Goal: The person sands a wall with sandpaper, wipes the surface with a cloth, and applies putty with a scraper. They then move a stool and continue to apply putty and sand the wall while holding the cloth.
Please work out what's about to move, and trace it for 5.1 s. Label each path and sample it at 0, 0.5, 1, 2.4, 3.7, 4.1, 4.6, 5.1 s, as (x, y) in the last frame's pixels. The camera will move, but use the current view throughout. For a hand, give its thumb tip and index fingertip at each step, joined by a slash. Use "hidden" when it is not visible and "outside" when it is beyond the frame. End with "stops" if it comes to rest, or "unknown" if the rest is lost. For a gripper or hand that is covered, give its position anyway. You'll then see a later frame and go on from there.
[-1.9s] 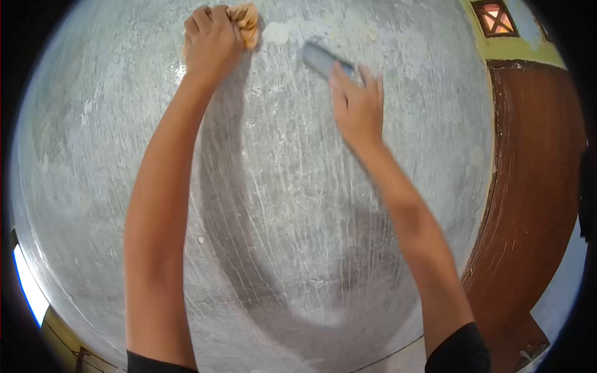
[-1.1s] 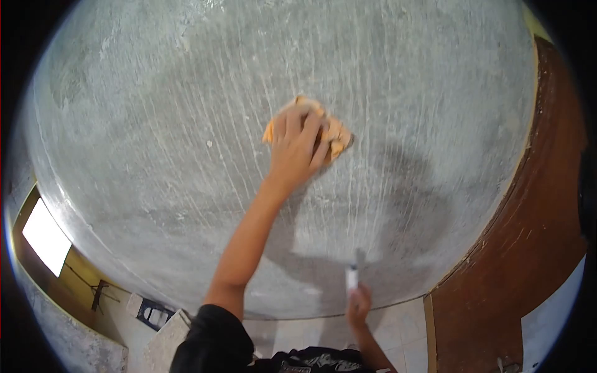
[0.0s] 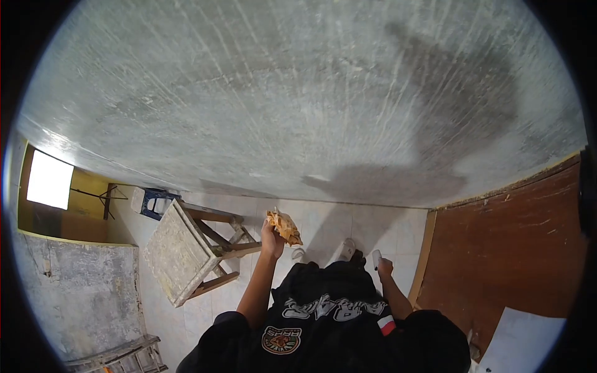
orange cloth: (285, 228) (273, 237) (282, 205) (288, 184) (287, 188) stops
folded blue-gray sandpaper: (377, 258) (350, 250) (309, 200) (301, 179) (318, 176) (318, 177) (318, 180) (312, 185)
left hand: (273, 219)/(278, 214) (267, 227)/(271, 225) (280, 207)/(276, 205) (289, 187)/(291, 188) (286, 191)/(287, 191) (285, 190)/(284, 190) (283, 194)/(282, 196) (284, 195)/(283, 196)
right hand: (382, 256)/(379, 261) (353, 255)/(353, 257) (314, 210)/(310, 204) (311, 181)/(306, 178) (321, 183)/(315, 182) (326, 182)/(322, 180) (326, 184)/(322, 183) (323, 185)/(319, 184)

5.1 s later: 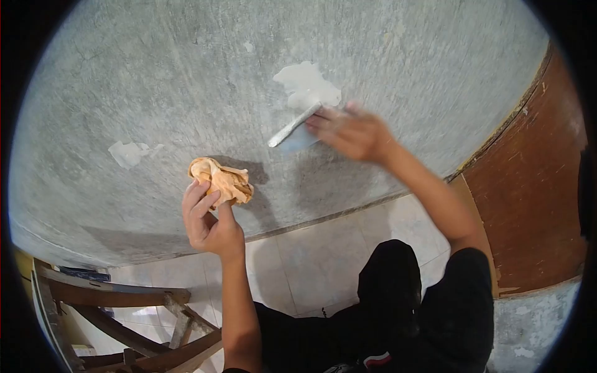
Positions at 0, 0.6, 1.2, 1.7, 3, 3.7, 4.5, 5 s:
orange cloth: (221, 181) (223, 178) (293, 205) (311, 208) (293, 139) (282, 165) (307, 140) (408, 127)
folded blue-gray sandpaper: (297, 131) (319, 116) (315, 168) (295, 174) (219, 169) (215, 172) (250, 150) (311, 122)
left hand: (220, 193)/(216, 193) (227, 188)/(224, 193) (285, 209)/(280, 185) (304, 204)/(303, 187) (242, 190)/(238, 185) (240, 189)/(238, 189) (260, 171)/(260, 155) (343, 162)/(315, 122)
right hand: (328, 122)/(316, 115) (340, 127)/(325, 122) (333, 181)/(321, 180) (318, 172)/(306, 171) (286, 136)/(286, 121) (254, 177)/(249, 171) (274, 154)/(271, 141) (396, 119)/(407, 112)

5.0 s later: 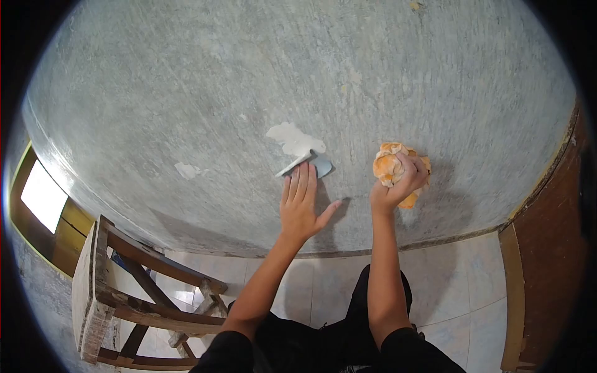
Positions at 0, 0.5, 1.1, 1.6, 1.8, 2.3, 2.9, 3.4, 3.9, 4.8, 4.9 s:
orange cloth: (399, 171) (392, 168) (388, 162) stops
folded blue-gray sandpaper: (306, 165) (293, 171) (282, 129) (291, 131) (308, 179) (293, 170) (264, 127) (270, 142) (255, 110) (279, 131) (294, 155)
left hand: (336, 200)/(308, 165) (325, 199)/(296, 169) (332, 168)/(288, 135) (338, 169)/(294, 132) (342, 202)/(308, 175) (328, 196)/(293, 171) (308, 159)/(266, 129) (308, 171)/(272, 140) (303, 144)/(261, 110) (331, 165)/(287, 132) (335, 181)/(295, 150)
right hand: (388, 162)/(398, 155) (379, 160)/(390, 155) (381, 153)/(394, 149) (379, 151)/(392, 150) (378, 153)/(392, 150) (378, 153)/(392, 150) (376, 156)/(391, 151) (380, 156)/(390, 152) (380, 156)/(392, 151) (374, 156)/(391, 151) (373, 155)/(390, 151)

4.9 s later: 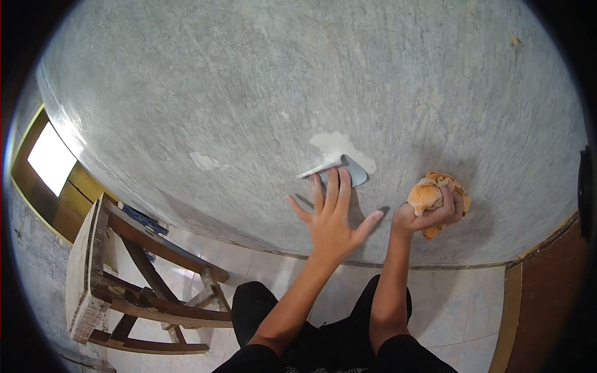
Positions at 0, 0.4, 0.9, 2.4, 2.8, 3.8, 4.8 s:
orange cloth: (437, 200) (437, 200) (438, 200) (438, 202) (437, 203) (433, 201) (255, 172)
folded blue-gray sandpaper: (336, 171) (338, 171) (355, 170) (360, 181) (362, 167) (270, 196) (203, 199)
left hand: (376, 208)/(338, 165) (379, 209)/(340, 167) (389, 207)/(359, 167) (388, 215)/(371, 179) (393, 208)/(371, 170) (282, 210)/(278, 199) (214, 212)/(211, 203)
right hand: (425, 190)/(443, 188) (427, 193)/(443, 187) (424, 190)/(442, 187) (424, 190)/(442, 188) (423, 190)/(439, 189) (432, 186)/(448, 192) (246, 187)/(233, 185)

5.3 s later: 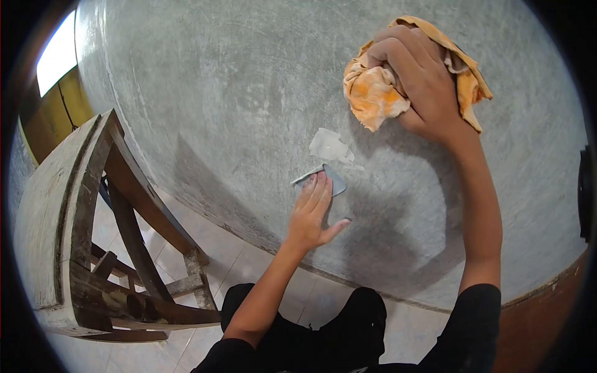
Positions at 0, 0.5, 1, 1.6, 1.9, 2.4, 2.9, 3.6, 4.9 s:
orange cloth: (410, 75) (410, 79) (406, 80) (402, 85) (398, 80) (401, 78) (403, 81) stops
folded blue-gray sandpaper: (321, 180) (317, 174) (304, 128) (327, 171) (331, 170) (339, 163) (359, 176) (362, 185) (306, 132)
left hand: (346, 215)/(329, 179) (355, 220)/(322, 170) (358, 183)/(311, 123) (371, 213)/(334, 161) (371, 205)/(334, 161) (364, 207)/(345, 156) (388, 236)/(374, 176) (379, 224)/(365, 171) (355, 177)/(317, 132)
right hand: (380, 84)/(379, 61) (381, 86)/(385, 59) (384, 81)/(382, 59) (370, 83)/(380, 62) (381, 88)/(377, 61) (380, 82)/(377, 59) (374, 80)/(374, 60) (364, 81)/(379, 59) (368, 77)/(377, 60)

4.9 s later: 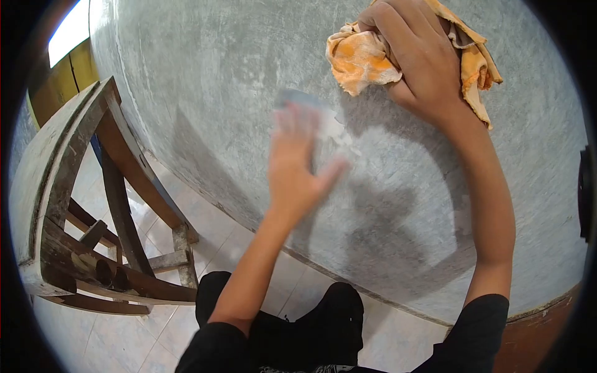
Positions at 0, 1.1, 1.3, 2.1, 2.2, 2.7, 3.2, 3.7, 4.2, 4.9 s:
orange cloth: (409, 54) (410, 52) (414, 54) (410, 48) (410, 48) (398, 37) (395, 59) (388, 75) (349, 186) (318, 226)
folded blue-gray sandpaper: (300, 107) (363, 145) (308, 102) (329, 138) (298, 129) (296, 144) (282, 101) (302, 164) (216, 140) (225, 152)
left hand: (350, 161)/(312, 108) (388, 223)/(380, 153) (376, 177)/(339, 113) (348, 203)/(336, 147) (328, 178)/(310, 136) (300, 165)/(298, 145) (333, 141)/(288, 100) (304, 183)/(310, 172) (222, 151)/(227, 144) (230, 162)/(226, 149)
right hand: (367, 44)/(379, 26) (363, 50)/(376, 25) (363, 54)/(377, 32) (369, 46)/(371, 26) (371, 49)/(368, 26) (365, 39)/(376, 9) (367, 60)/(360, 40) (356, 83)/(347, 60) (329, 190)/(319, 189) (301, 234)/(297, 230)

